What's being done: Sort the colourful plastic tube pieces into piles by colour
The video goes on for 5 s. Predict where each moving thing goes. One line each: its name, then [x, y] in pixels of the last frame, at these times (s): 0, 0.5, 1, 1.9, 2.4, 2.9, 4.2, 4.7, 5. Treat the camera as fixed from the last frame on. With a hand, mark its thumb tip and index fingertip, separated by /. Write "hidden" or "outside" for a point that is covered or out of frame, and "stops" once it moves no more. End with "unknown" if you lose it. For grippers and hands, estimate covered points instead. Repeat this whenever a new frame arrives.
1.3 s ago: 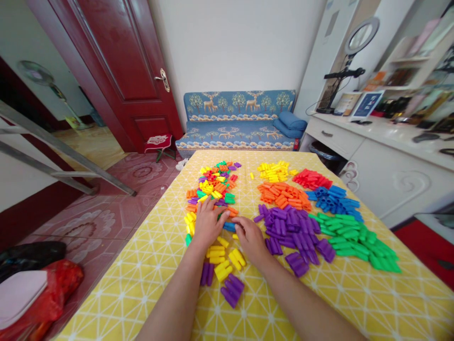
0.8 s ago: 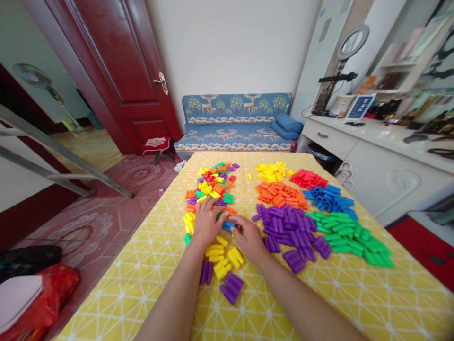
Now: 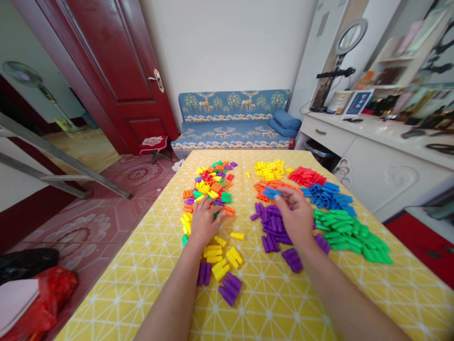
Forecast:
blue tube piece: [272, 193] [331, 188] hidden hidden hidden hidden hidden hidden hidden
orange tube piece: hidden hidden hidden hidden hidden hidden [228, 218] [225, 196] [226, 196]
green triple tube piece: hidden hidden hidden [212, 220] [216, 226] [219, 233] stops
left hand: [224, 212]/[223, 208] [223, 213]/[223, 208] [223, 213]/[224, 208] [185, 194]/[193, 189] [216, 205]/[208, 193] [221, 206]/[226, 192] [219, 206]/[225, 198] [217, 209]/[222, 191] [220, 208]/[221, 195]
right hand: [279, 197]/[278, 191] [326, 188]/[328, 187] [243, 233]/[236, 229] [211, 238]/[216, 211] [220, 214]/[230, 196] [235, 211]/[231, 206] [234, 207]/[237, 192] [225, 199]/[227, 191] [231, 194]/[235, 190]

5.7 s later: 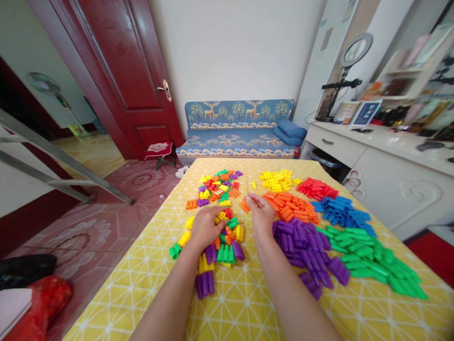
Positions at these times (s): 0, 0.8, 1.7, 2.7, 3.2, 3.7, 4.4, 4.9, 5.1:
orange tube piece: [245, 205] [265, 197] hidden hidden hidden hidden hidden hidden hidden
green tube piece: [233, 223] [233, 223] [233, 215] [268, 202] hidden hidden hidden hidden hidden
yellow tube piece: [240, 232] [240, 232] [240, 232] [240, 232] [240, 232] [240, 232] [235, 229] [238, 224] [233, 225]
right hand: [248, 197]/[250, 195] [275, 198]/[276, 199] [233, 216]/[232, 217] [274, 196]/[271, 195] [376, 232]/[375, 232] [382, 230]/[383, 231] [239, 236]/[228, 220] [237, 227]/[237, 219] [232, 228]/[231, 221]

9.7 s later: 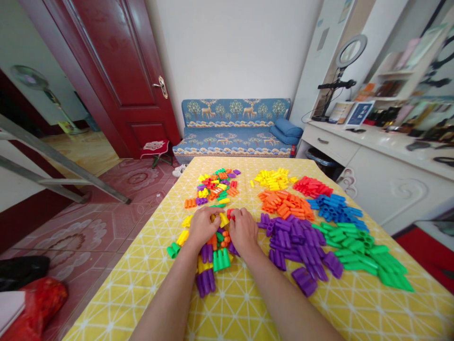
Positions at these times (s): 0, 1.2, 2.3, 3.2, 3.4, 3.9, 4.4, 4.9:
red tube piece: [230, 214] [265, 189] hidden hidden hidden hidden hidden hidden
yellow tube piece: [224, 220] [224, 220] [224, 220] [232, 224] [231, 226] [248, 191] hidden hidden
left hand: [217, 217]/[223, 210] [217, 217]/[223, 212] [218, 218]/[224, 212] [227, 222]/[229, 219] [226, 217]/[227, 216] stops
right hand: [235, 220]/[230, 216] [264, 193]/[267, 186] [255, 212]/[251, 207] [232, 230]/[233, 219] [233, 232]/[232, 221] [251, 196]/[248, 189] [242, 200]/[244, 194] unknown

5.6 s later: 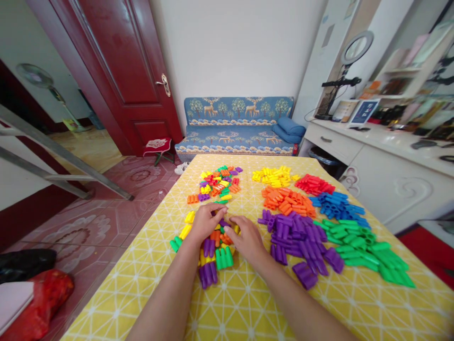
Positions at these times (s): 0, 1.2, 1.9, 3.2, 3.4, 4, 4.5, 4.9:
purple tube piece: [224, 224] [225, 223] [232, 217] [232, 220] [235, 220] [261, 214] [311, 222] [316, 227]
orange tube piece: hidden [229, 234] [239, 224] [238, 229] stops
left hand: [226, 209]/[228, 210] [224, 206]/[226, 210] [207, 216]/[206, 211] [234, 213]/[228, 223] [237, 215]/[230, 225] [236, 226]/[240, 225] [237, 228]/[239, 224] [240, 230]/[238, 226]
right hand: [227, 229]/[227, 220] [218, 243]/[222, 219] [235, 228]/[231, 215] [230, 228]/[232, 209] [233, 226]/[232, 210] [256, 218]/[258, 205] [307, 225]/[308, 216] [307, 224]/[306, 218]

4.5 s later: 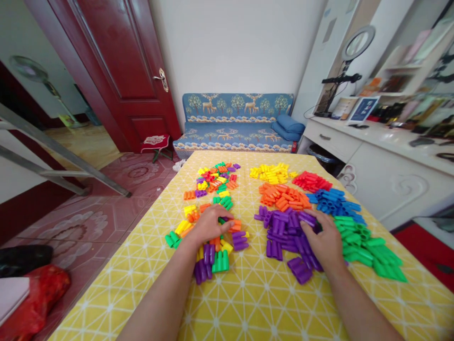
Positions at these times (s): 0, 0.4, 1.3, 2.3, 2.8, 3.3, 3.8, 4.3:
orange tube piece: [236, 225] [236, 225] [240, 219] [297, 186] hidden hidden hidden hidden
right hand: [303, 221]/[304, 213] [303, 220]/[302, 214] [238, 225]/[240, 217] [293, 188]/[298, 185] [295, 183]/[294, 188] [254, 236]/[243, 228] [237, 232]/[231, 225] [233, 231]/[232, 223]

